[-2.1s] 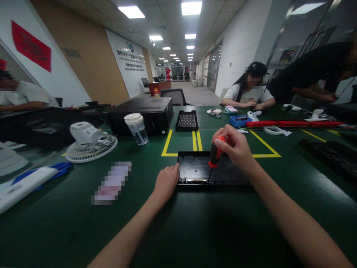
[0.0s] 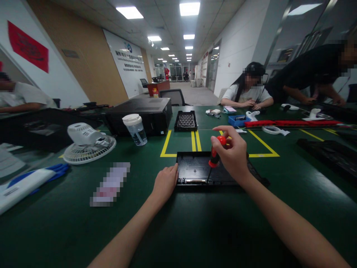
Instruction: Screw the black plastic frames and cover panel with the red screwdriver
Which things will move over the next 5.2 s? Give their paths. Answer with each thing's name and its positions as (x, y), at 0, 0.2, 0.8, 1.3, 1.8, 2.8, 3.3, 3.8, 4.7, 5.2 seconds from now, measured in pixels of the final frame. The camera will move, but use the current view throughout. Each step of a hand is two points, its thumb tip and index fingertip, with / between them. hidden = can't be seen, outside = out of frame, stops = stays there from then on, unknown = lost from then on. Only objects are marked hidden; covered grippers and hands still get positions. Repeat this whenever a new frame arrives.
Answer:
right hand: (213, 139)/(214, 133) (212, 137)/(206, 137) (212, 143)/(212, 142) (220, 135)/(216, 144) (222, 136)/(214, 144) (221, 137)/(215, 140) (221, 137)/(218, 139) (220, 140)/(221, 141) (216, 143)/(222, 145) (213, 142)/(220, 145)

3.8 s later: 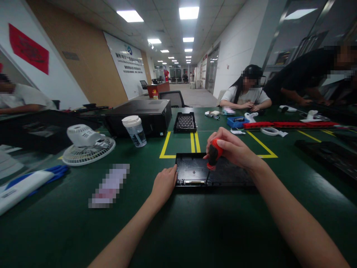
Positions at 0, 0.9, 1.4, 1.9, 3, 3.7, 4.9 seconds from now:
right hand: (217, 142)/(218, 143) (214, 144)/(219, 146) (210, 144)/(217, 146) (208, 144)/(218, 146) (211, 141)/(206, 147) (217, 144)/(213, 147) (220, 141)/(212, 148)

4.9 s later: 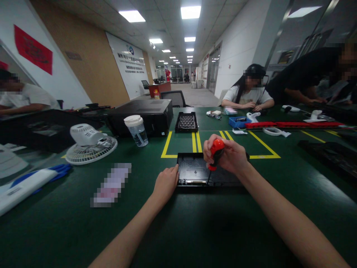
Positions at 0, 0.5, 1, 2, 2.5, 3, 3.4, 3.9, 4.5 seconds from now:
right hand: (223, 141)/(215, 148) (223, 140)/(214, 146) (222, 141)/(213, 145) (222, 143)/(220, 142) (223, 144)/(224, 142) (221, 147)/(225, 144) (219, 149)/(225, 144) (218, 149)/(209, 138) (218, 150)/(213, 145)

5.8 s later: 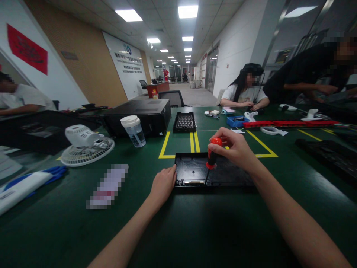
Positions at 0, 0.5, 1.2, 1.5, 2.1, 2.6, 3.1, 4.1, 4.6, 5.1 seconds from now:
right hand: (209, 148)/(214, 144) (208, 145)/(218, 144) (209, 139)/(224, 143) (210, 139)/(225, 144) (210, 140)/(226, 145) (209, 141)/(221, 145) (209, 140)/(218, 141) (214, 146)/(211, 147) (217, 140)/(207, 148) (217, 141)/(209, 145)

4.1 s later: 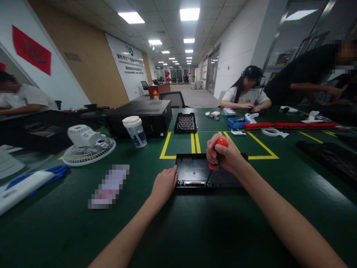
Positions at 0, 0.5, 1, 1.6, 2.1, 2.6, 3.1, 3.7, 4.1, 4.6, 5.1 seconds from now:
right hand: (215, 147)/(212, 148) (219, 142)/(209, 149) (218, 142)/(210, 146) (219, 143)/(215, 144) (219, 143)/(219, 144) (218, 143)/(221, 145) (216, 145)/(220, 147) (212, 144)/(221, 147) (211, 143)/(223, 147) (208, 146)/(222, 148) (208, 144)/(221, 146)

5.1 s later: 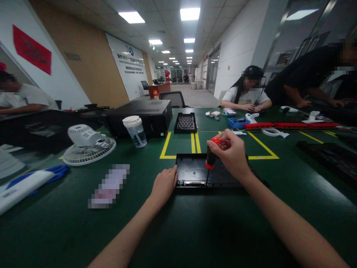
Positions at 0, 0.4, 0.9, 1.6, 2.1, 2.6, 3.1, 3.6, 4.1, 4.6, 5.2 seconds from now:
right hand: (208, 144)/(221, 146) (209, 142)/(207, 139) (211, 143)/(202, 142) (213, 154)/(207, 149) (219, 140)/(206, 145) (218, 142)/(206, 146) (217, 144)/(209, 145) (216, 146)/(216, 144) (215, 150)/(217, 144) (212, 154)/(217, 145) (207, 157)/(216, 144)

